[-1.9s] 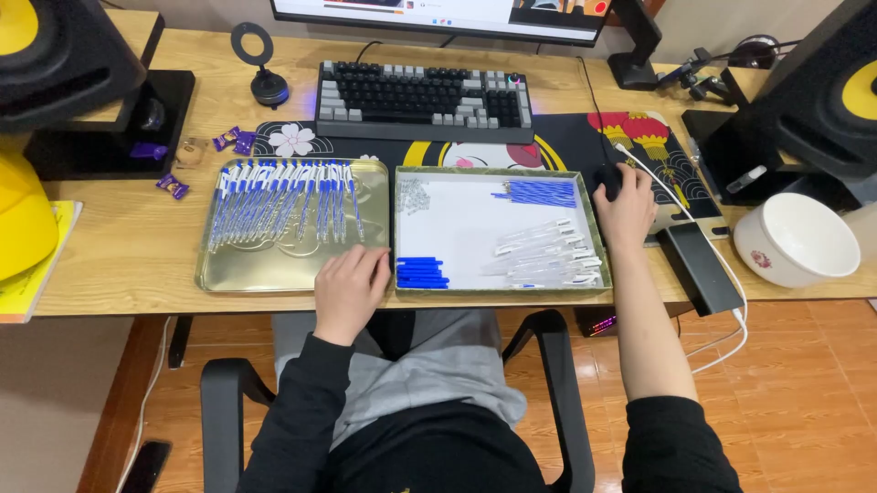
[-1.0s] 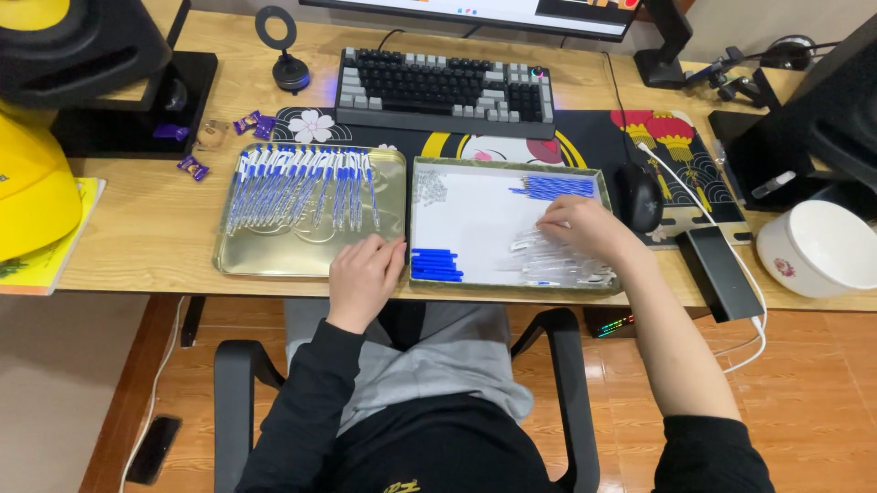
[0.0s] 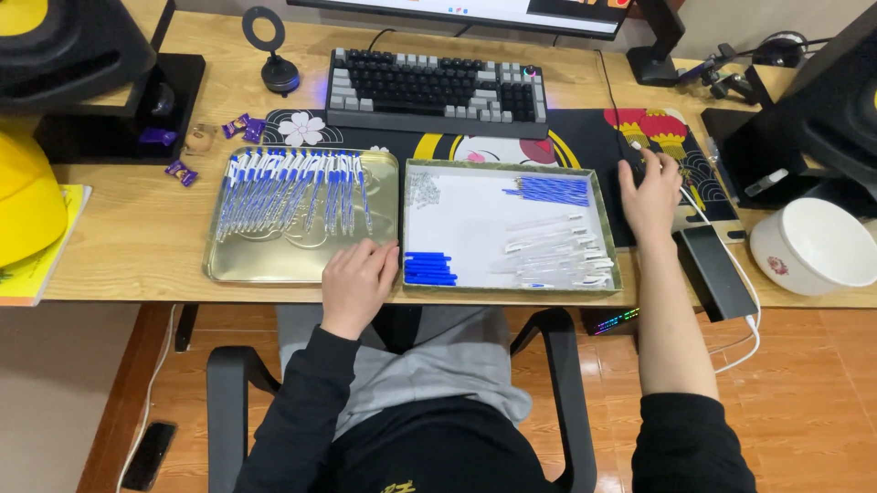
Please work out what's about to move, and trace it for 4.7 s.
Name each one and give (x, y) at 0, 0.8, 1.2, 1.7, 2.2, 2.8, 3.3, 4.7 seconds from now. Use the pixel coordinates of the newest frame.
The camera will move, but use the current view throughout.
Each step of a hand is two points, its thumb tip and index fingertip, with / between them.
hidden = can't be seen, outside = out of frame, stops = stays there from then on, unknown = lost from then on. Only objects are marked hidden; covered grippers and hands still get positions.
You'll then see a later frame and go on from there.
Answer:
black computer mouse: (636, 173) (625, 180) (624, 182) (623, 184) (623, 183) (619, 185) stops
right hand: (622, 162)/(642, 153) (613, 187)/(633, 166) (615, 187)/(633, 167) (610, 187)/(628, 167) (609, 184)/(629, 167) (607, 190)/(628, 168) (612, 192)/(626, 171) (605, 191)/(617, 167)

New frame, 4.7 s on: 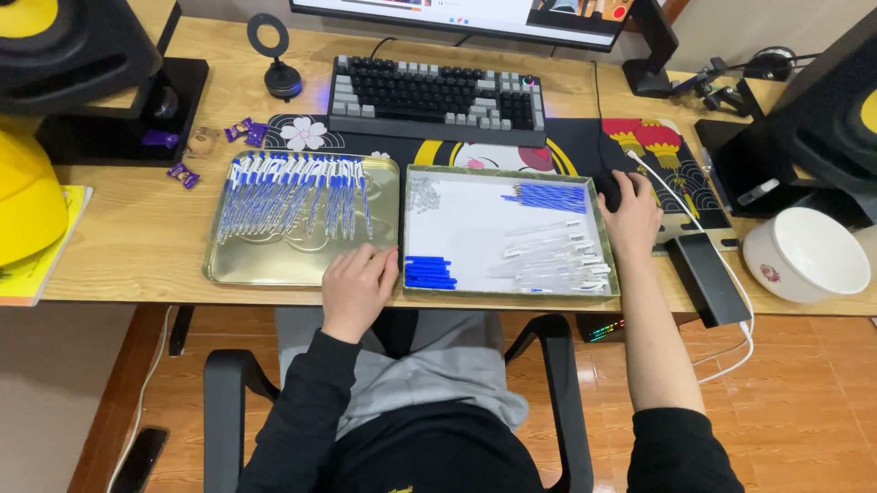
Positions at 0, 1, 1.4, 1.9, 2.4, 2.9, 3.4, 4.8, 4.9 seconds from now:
left hand: (394, 255)/(394, 254) (396, 257)/(395, 257) (379, 178)/(382, 174) (374, 122)/(371, 95) (434, 127)/(419, 94) (497, 141)/(492, 102) (409, 177)/(407, 146) (400, 255)/(404, 236) (399, 257)/(403, 237)
right hand: (602, 196)/(615, 173) (598, 198)/(603, 175) (602, 196)/(620, 168) (613, 188)/(628, 169) (611, 185)/(626, 166) (612, 185)/(629, 168) (613, 196)/(634, 171) (614, 202)/(625, 182) (614, 202)/(626, 181)

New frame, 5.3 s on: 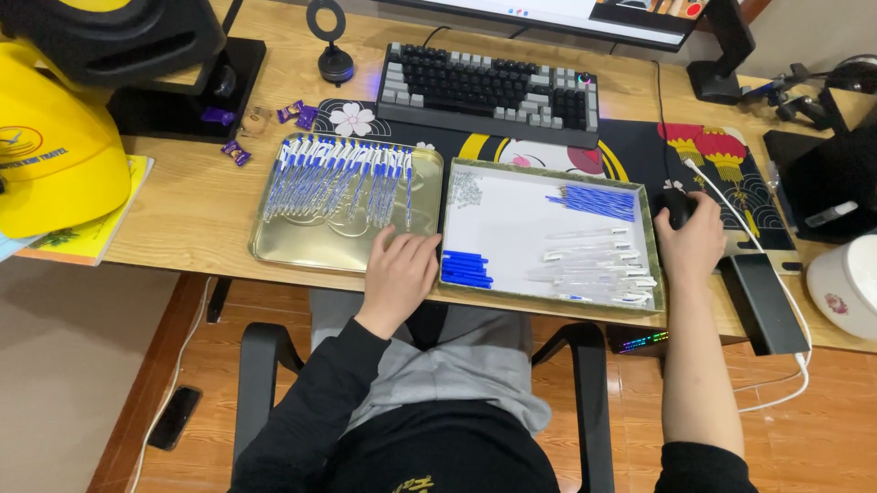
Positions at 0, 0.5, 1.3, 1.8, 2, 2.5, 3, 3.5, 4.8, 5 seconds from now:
black computer mouse: (674, 208) (674, 208) (674, 208) (676, 207) (681, 207) (678, 203) (679, 207) (676, 206) (694, 230) (694, 230)
left hand: (432, 251)/(439, 239) (439, 248)/(437, 237) (434, 250)/(432, 245) (434, 250)/(433, 243) (432, 249)/(431, 244) (431, 249)/(430, 243) (431, 249)/(429, 245) (434, 250)/(429, 245) (414, 245)/(419, 230) (423, 245)/(429, 232)
right hand: (665, 211)/(689, 198) (665, 211)/(690, 193) (665, 206)/(693, 184) (664, 213)/(685, 192) (671, 212)/(692, 192) (669, 208)/(688, 189) (670, 212)/(690, 193) (667, 211)/(686, 192) (585, 210)/(588, 207) (583, 205)/(585, 201)

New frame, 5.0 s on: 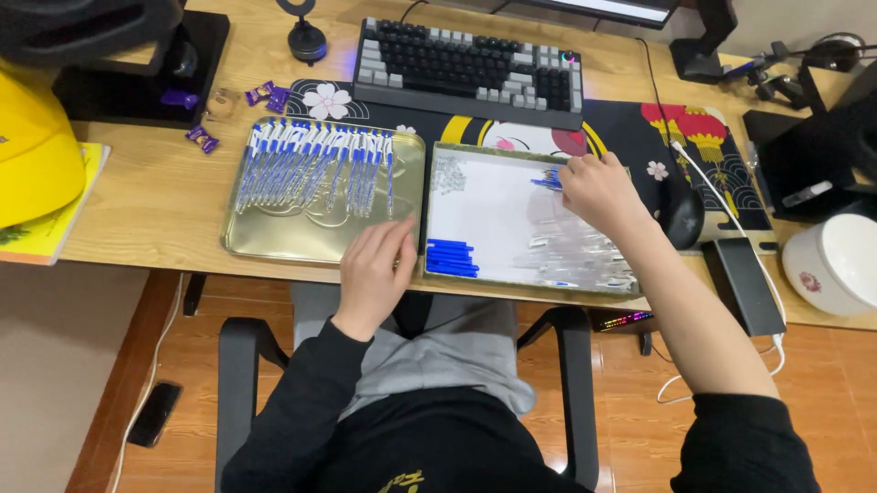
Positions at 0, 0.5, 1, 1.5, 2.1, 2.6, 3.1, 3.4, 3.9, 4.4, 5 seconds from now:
clear pen barrel with white clip: hidden hidden hidden hidden hidden hidden hidden hidden hidden (512, 261) (462, 243)
left hand: (410, 236)/(416, 223) (454, 232)/(453, 231) (419, 241)/(426, 238) (419, 241)/(431, 238) (438, 240)/(448, 237) (435, 245)/(445, 240) (459, 250)/(464, 248) (468, 244)/(470, 241) (478, 237)/(483, 240) (509, 254)/(529, 253) (458, 242)/(486, 222)
right hand: (571, 190)/(573, 186) (545, 200)/(544, 199) (552, 226)/(545, 224) (482, 192)/(473, 189) (476, 189)/(464, 189) (532, 214)/(529, 210) (537, 212)/(535, 205) (533, 208)/(534, 200) (536, 192)/(539, 181) (428, 319)/(424, 324) (488, 234)/(491, 223)

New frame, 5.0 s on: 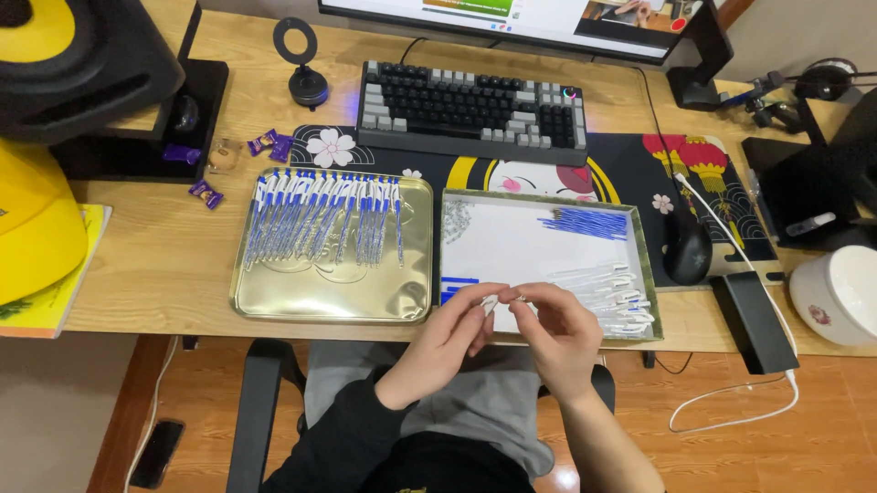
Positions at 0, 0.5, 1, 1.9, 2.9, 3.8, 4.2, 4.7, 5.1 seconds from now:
clear pen barrel with white clip: (482, 310) (458, 311) (462, 324) (457, 319) (451, 312) (446, 311) (474, 319) (479, 313) (467, 308)
small metal spring: (519, 299) (493, 298) (491, 308) hidden hidden hidden hidden hidden hidden
thin blue ink refill: hidden hidden hidden hidden hidden (603, 226) (558, 278) (550, 275) (518, 275)
left hand: (479, 309)/(506, 286) (482, 304)/(488, 293) (488, 318)/(492, 307) (483, 318)/(485, 303) (469, 310)/(470, 297) (465, 309)/(472, 294) (502, 315)/(507, 306) (506, 312)/(509, 301) (495, 304)/(494, 280)
right hand: (510, 304)/(514, 293) (498, 298)/(499, 295) (495, 311)/(497, 306) (489, 310)/(487, 299) (590, 231)/(594, 227) (602, 235)/(590, 220) (560, 274)/(545, 270) (556, 272)/(561, 248) (516, 272)/(519, 261)

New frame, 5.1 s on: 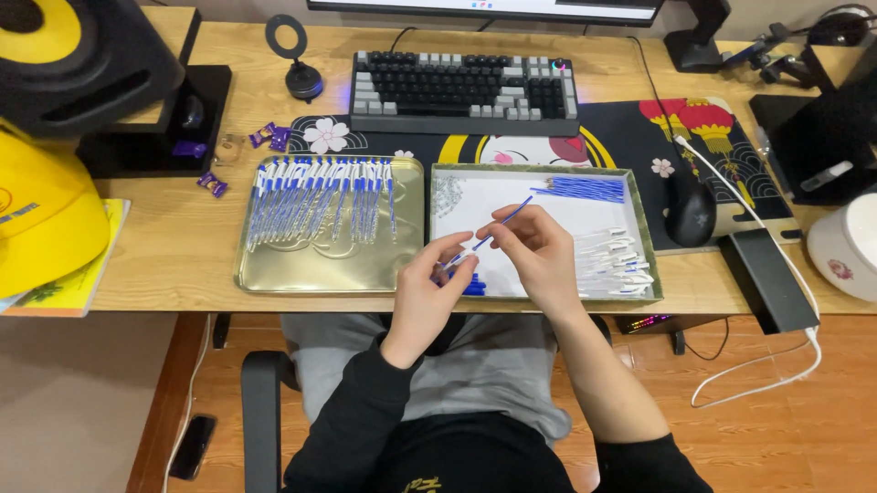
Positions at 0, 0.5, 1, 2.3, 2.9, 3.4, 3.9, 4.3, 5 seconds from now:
clear pen barrel with white clip: (445, 266) (430, 248) (436, 249) (438, 247) (444, 254) (443, 260) (444, 256) stops
thin blue ink refill: (493, 230) (432, 247) hidden hidden hidden hidden hidden hidden hidden
blue pen plunger tube: hidden hidden hidden (476, 240) (495, 211) (485, 222) (479, 228) (476, 229) (467, 238)
left hand: (472, 261)/(470, 237) (441, 251)/(440, 233) (446, 254)/(448, 235) (453, 248)/(448, 227) (464, 253)/(461, 232) stops
right hand: (491, 228)/(494, 217) (452, 233)/(451, 227) (459, 251)/(456, 245) (461, 245)/(460, 236) (498, 207)/(493, 188) (483, 222)/(478, 207) (472, 225)/(467, 211) (466, 229)/(463, 220) (473, 229)/(472, 230)

